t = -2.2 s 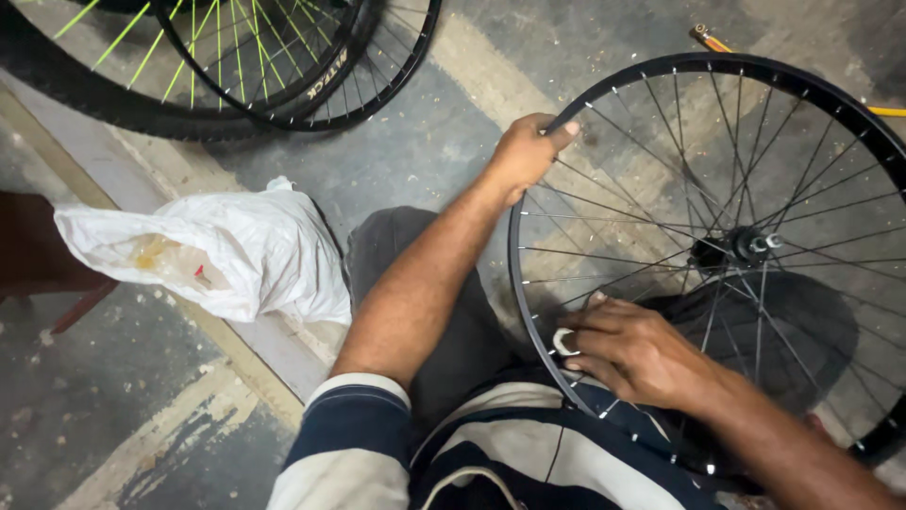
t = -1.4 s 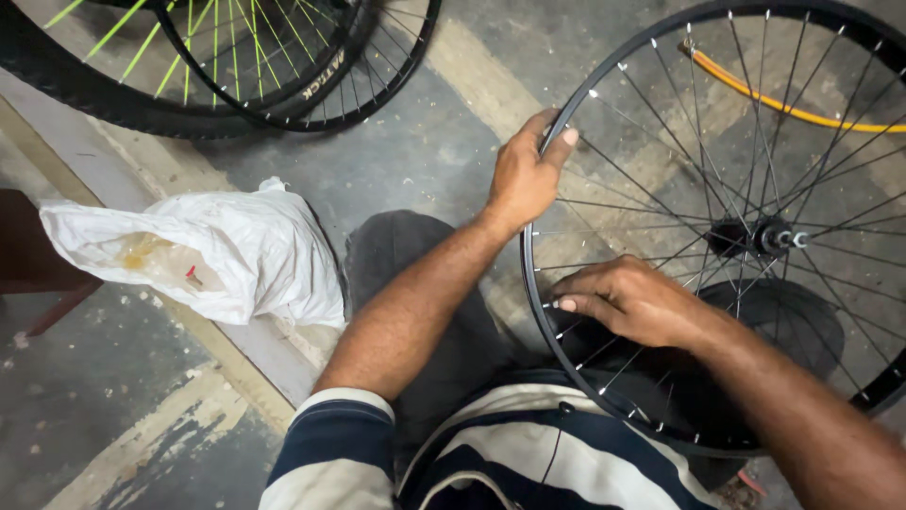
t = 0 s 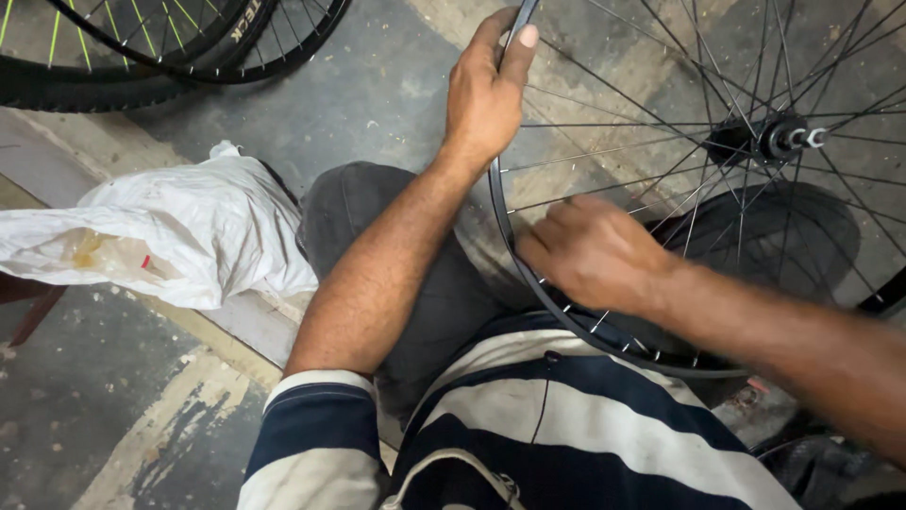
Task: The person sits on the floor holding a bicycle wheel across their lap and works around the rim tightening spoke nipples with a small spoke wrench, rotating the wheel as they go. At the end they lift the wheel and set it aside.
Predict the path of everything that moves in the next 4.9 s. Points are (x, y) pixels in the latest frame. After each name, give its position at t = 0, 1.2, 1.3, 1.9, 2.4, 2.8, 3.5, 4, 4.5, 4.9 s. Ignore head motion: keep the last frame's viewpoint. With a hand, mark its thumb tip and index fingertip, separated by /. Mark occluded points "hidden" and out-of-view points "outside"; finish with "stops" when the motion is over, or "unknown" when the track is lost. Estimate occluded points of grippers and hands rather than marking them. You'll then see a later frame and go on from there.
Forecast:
black bicycle wheel without tire: (757, 140) (760, 144) (758, 145) (759, 148) (751, 145) (757, 149) (760, 149) (723, 157) (765, 141) (761, 140)
small round metal spoke wrench: hidden (542, 206) (543, 206) (525, 185) (533, 200) (539, 213) (539, 210) (541, 258) (553, 223) (536, 230)
left hand: (532, 36)/(513, 13) (548, 31)/(534, 45) (547, 31)/(532, 45) (546, 31)/(528, 42) (516, 30)/(524, 55) (525, 33)/(526, 55) (527, 34)/(525, 52) (550, 40)/(528, 66) (549, 31)/(531, 26) (548, 25)/(539, 33)
right hand: (548, 268)/(526, 235) (547, 209)/(548, 189) (544, 213)/(546, 195) (543, 246)/(541, 224) (539, 234)/(541, 216) (546, 242)/(540, 214) (543, 238)/(532, 205) (575, 298)/(541, 261) (557, 251)/(549, 221) (546, 233)/(542, 228)

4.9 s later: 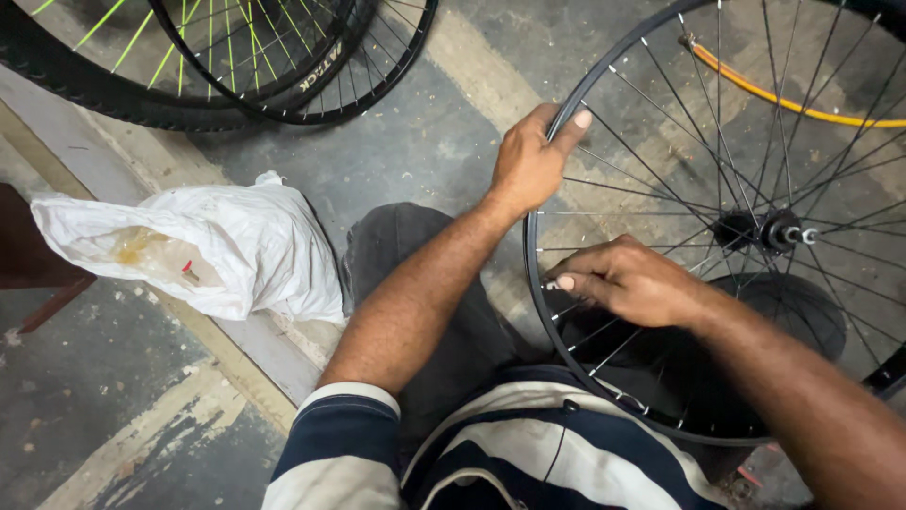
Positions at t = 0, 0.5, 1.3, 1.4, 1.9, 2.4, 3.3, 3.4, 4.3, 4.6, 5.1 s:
black bicycle wheel without tire: (756, 231) (751, 231) (755, 234) (755, 231) (754, 233) (757, 234) (744, 230) (743, 229) (707, 219) stops
small round metal spoke wrench: (553, 285) (552, 287) (550, 292) (556, 286) (557, 284) (563, 290) (608, 279) (597, 285) hidden hidden hidden
left hand: (581, 116)/(571, 121) (560, 104)/(559, 124) (568, 106)/(559, 135) (568, 107)/(562, 130) (568, 113)/(560, 133) (572, 112)/(564, 133) (572, 107)/(562, 112) (570, 111)/(560, 117) (544, 109)/(545, 114) (549, 110)/(547, 115) (562, 86)/(557, 107)
right hand: (563, 288)/(558, 284) (560, 294)/(553, 278) (556, 310)/(560, 287) (564, 310)/(569, 286) (561, 307)/(548, 267) (564, 307)/(569, 286) (604, 310)/(611, 288) (599, 308)/(604, 290) (542, 275)/(528, 262) (552, 277)/(536, 271) (546, 291)/(552, 282)

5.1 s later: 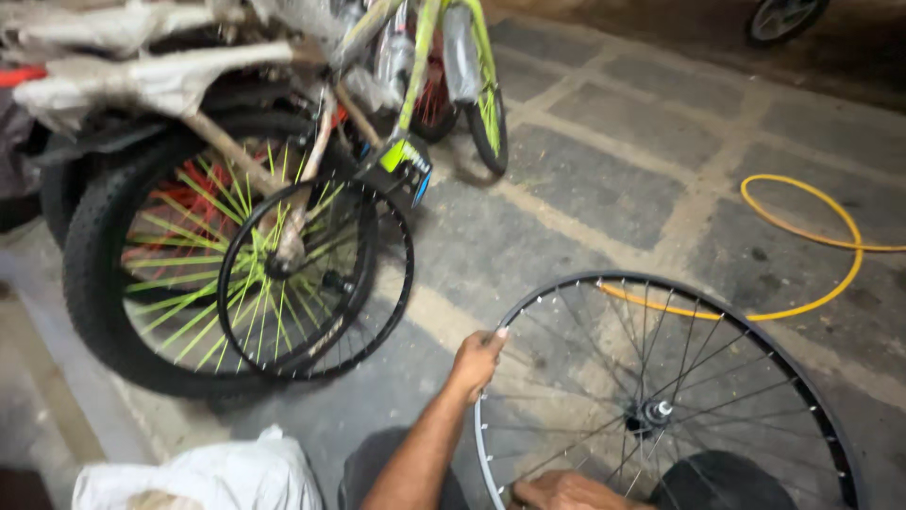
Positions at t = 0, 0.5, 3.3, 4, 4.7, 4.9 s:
black bicycle wheel without tire: (648, 417) (670, 417) (642, 419) (667, 415) stops
small round metal spoke wrench: hidden (560, 481) hidden (557, 488) (518, 498) (519, 501)
left hand: (503, 327)/(505, 342) (508, 347)/(504, 352) (485, 334)/(491, 348) (507, 341)/(502, 334) stops
right hand: outside/(537, 500) (567, 509)/(560, 479) (541, 471)/(539, 465) outside/(560, 487) outside/(521, 489) outside/(520, 507)

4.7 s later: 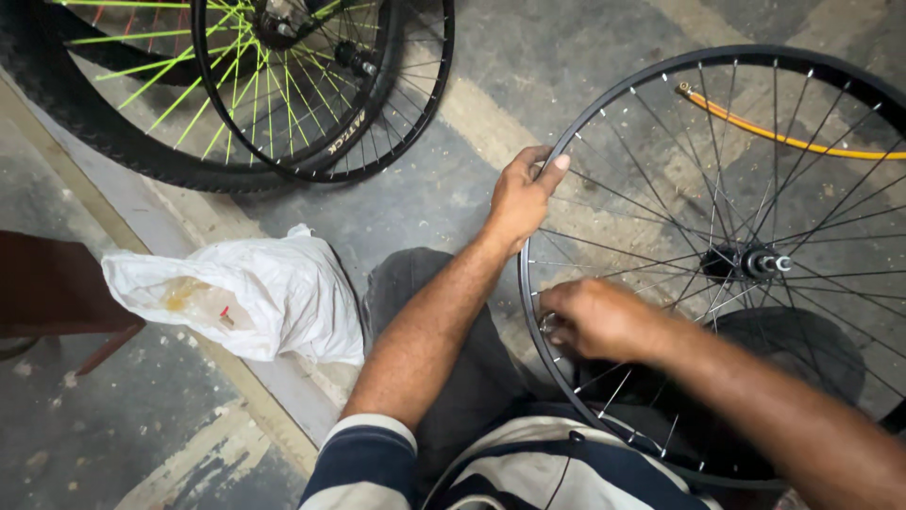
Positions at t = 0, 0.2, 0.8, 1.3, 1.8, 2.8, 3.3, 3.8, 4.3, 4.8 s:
small round metal spoke wrench: (548, 322) (549, 324) (550, 330) (571, 335) (596, 341) (557, 312) (557, 320) (557, 327) (562, 317) (560, 318)
right hand: (564, 336)/(552, 315) (555, 348)/(549, 332) (566, 336)/(560, 323) (559, 344)/(553, 324) (598, 364)/(596, 347) (554, 332)/(549, 307) (558, 324)/(567, 314) (566, 339)/(561, 321) (560, 338)/(550, 305) (564, 329)/(561, 308)

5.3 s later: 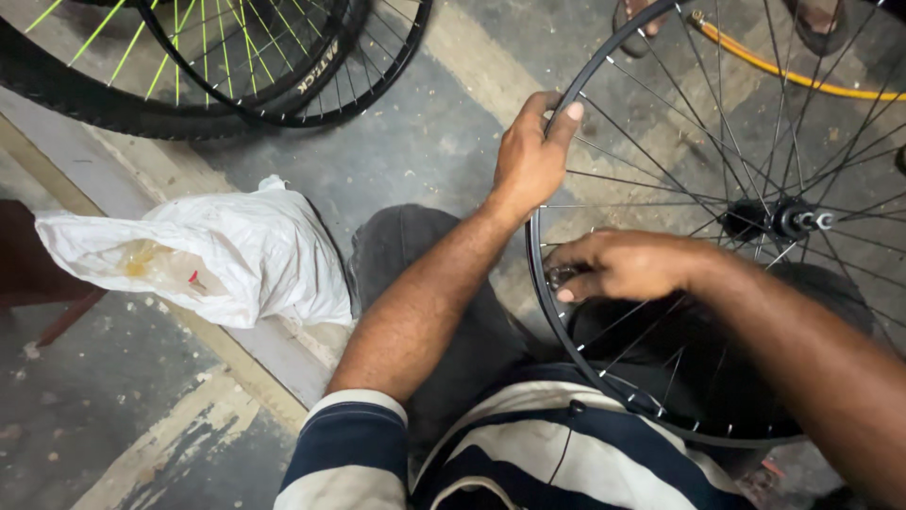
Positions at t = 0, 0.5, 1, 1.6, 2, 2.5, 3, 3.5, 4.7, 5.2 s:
black bicycle wheel without tire: (766, 220) (768, 215) (767, 218) (765, 218) (753, 223) (756, 218) (753, 218) (752, 219) (749, 229) (761, 212)
small round metal spoke wrench: (561, 276) (560, 276) (559, 276) (558, 297) (557, 312) (551, 266) (551, 268) (552, 270) hidden (579, 270)
left hand: (575, 108)/(559, 98) (575, 101)/(561, 98) (576, 106)/(560, 97) (578, 107)/(561, 99) (590, 68)/(584, 65) (571, 97)/(564, 91) (570, 98)/(564, 92) (563, 96)/(562, 94) (578, 68)/(581, 89) (571, 96)/(564, 82)
right hand: (557, 302)/(541, 277) (587, 290)/(573, 266) (563, 281)/(561, 266) (562, 291)/(562, 272) (565, 339)/(571, 319) (565, 285)/(560, 264) (550, 288)/(551, 278) (551, 287)/(550, 269) (557, 332)/(558, 312) (584, 298)/(582, 278)

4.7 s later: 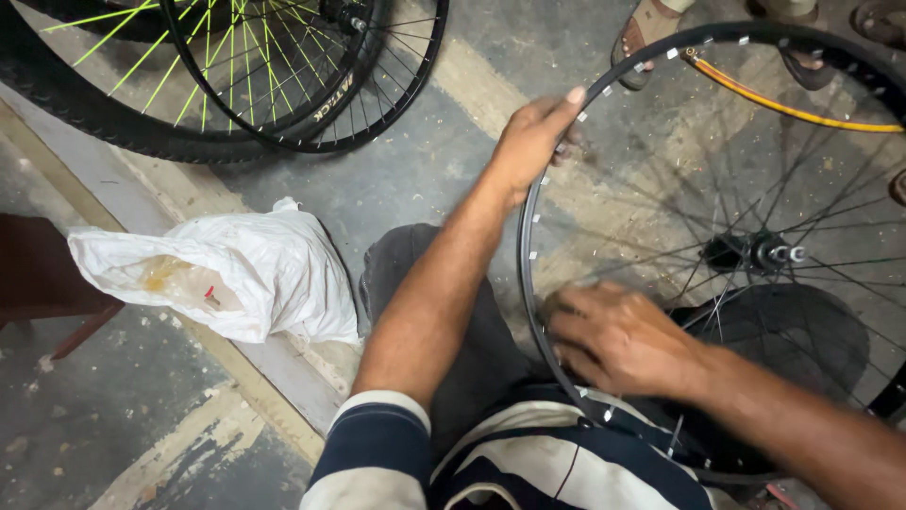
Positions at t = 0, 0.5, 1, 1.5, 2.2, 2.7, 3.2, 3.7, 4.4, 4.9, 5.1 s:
black bicycle wheel without tire: (746, 252) (757, 235) (756, 238) (751, 238) (746, 247) (753, 241) (749, 237) (748, 240) (748, 239) (747, 241) (745, 251)
small round metal spoke wrench: hidden (581, 289) (565, 296) (551, 302) (562, 294) (572, 288) (556, 289) (557, 294) (544, 303) hidden hidden
left hand: (578, 100)/(581, 119) (572, 126)/(566, 112) (566, 124)/(566, 119) (561, 126)/(559, 121) (578, 105)/(583, 121) (574, 124)/(563, 113) (573, 125)/(564, 115) (571, 126)/(565, 119) (567, 127)/(560, 118) (572, 130)/(564, 123) (576, 108)/(576, 119)
right hand: (560, 350)/(561, 331) (586, 316)/(585, 297) (558, 322)/(558, 308) (566, 315)/(568, 295) (566, 356)/(564, 330) (578, 317)/(575, 297) (558, 305)/(547, 279) (560, 317)/(557, 294) (564, 308)/(559, 282) (554, 313)/(551, 300) (563, 344)/(562, 331)

